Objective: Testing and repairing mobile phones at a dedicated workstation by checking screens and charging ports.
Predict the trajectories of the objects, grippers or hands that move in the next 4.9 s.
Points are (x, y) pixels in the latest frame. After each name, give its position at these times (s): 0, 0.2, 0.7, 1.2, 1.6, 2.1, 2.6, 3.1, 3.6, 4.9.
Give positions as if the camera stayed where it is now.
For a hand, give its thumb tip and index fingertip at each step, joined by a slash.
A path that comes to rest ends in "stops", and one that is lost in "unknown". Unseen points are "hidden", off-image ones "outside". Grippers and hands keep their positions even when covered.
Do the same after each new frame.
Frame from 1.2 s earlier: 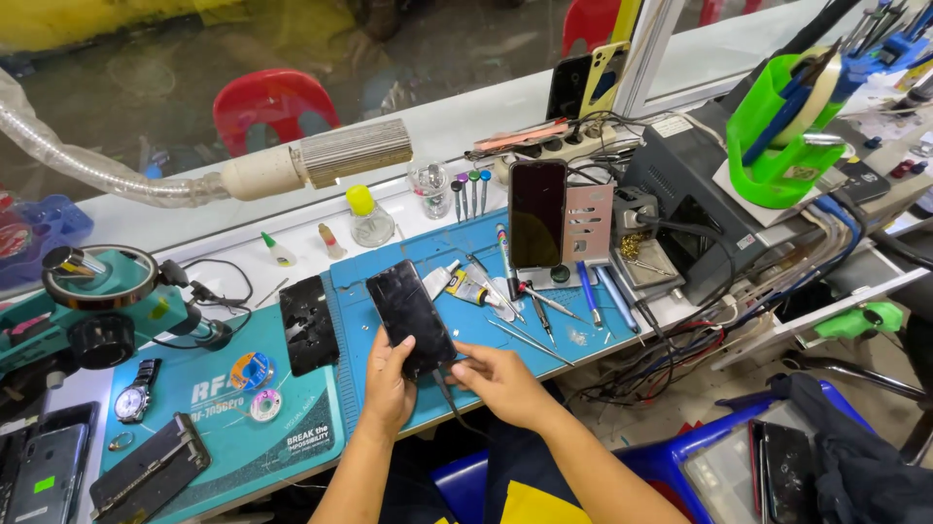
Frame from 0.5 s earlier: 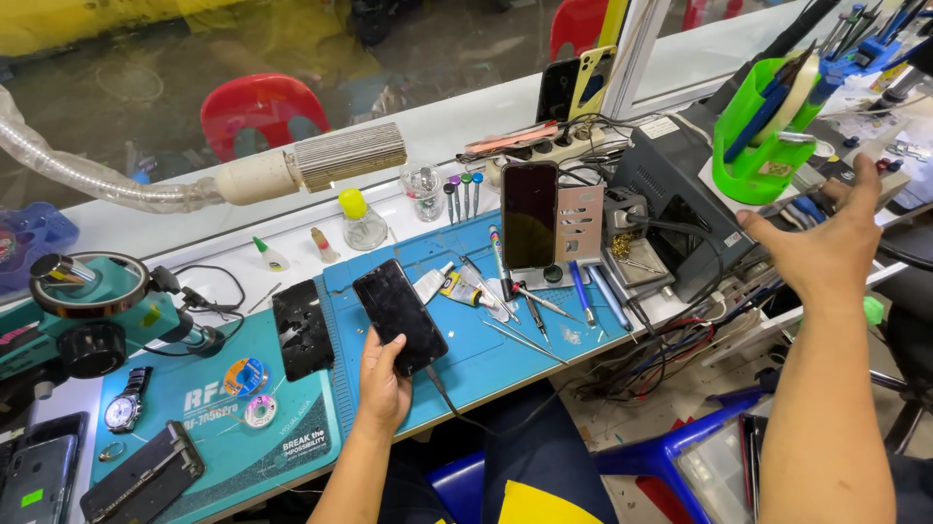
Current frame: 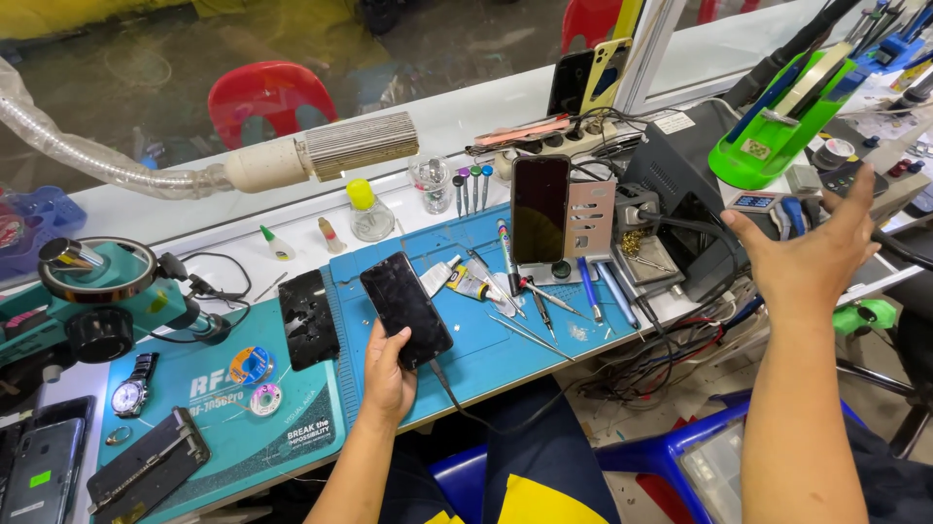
dark blue smartphone with green sticker: (405, 309) (406, 307) (407, 307) (411, 307) (408, 307) (384, 317) (387, 316) (418, 288) (382, 324) (375, 316)
black charging cable: (445, 384) (443, 381) (444, 382) (451, 378) (447, 368) (435, 375) (435, 374) (468, 339) (447, 376) hidden
green tool holder with tools: (771, 130) (754, 139) (754, 139) (754, 139) (754, 139) hidden hidden hidden hidden hidden
left hand: (408, 330)/(403, 301) (407, 327)/(401, 299) (407, 328)/(401, 298) (417, 327)/(408, 301) (417, 329)/(408, 301) (335, 324)/(401, 282) (344, 319)/(404, 284) (411, 309)/(404, 292) (323, 329)/(384, 285) (378, 319)/(393, 299)
right hand: (729, 213)/(872, 171) (776, 235)/(851, 221) (795, 274)/(836, 273) (529, 349)/(525, 337) (446, 375)/(446, 366) (430, 379)/(433, 371) (434, 375)/(435, 369) (465, 346)/(466, 340) (453, 386)/(454, 383) (448, 348)/(444, 309)

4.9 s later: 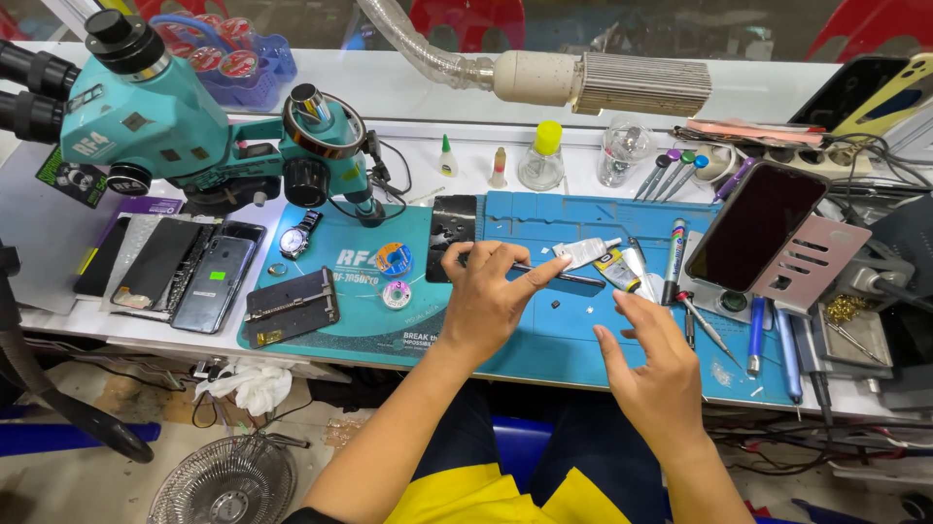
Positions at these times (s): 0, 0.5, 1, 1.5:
dark blue smartphone with green sticker: (536, 271) (511, 264) (447, 282) (454, 273)
left hand: (536, 274)/(564, 263) (549, 291)/(466, 241) (469, 282)/(448, 253) (478, 278)/(452, 257)
right hand: (598, 335)/(613, 295) (550, 305)/(551, 298) (568, 267)/(563, 264) (525, 284)/(519, 276)

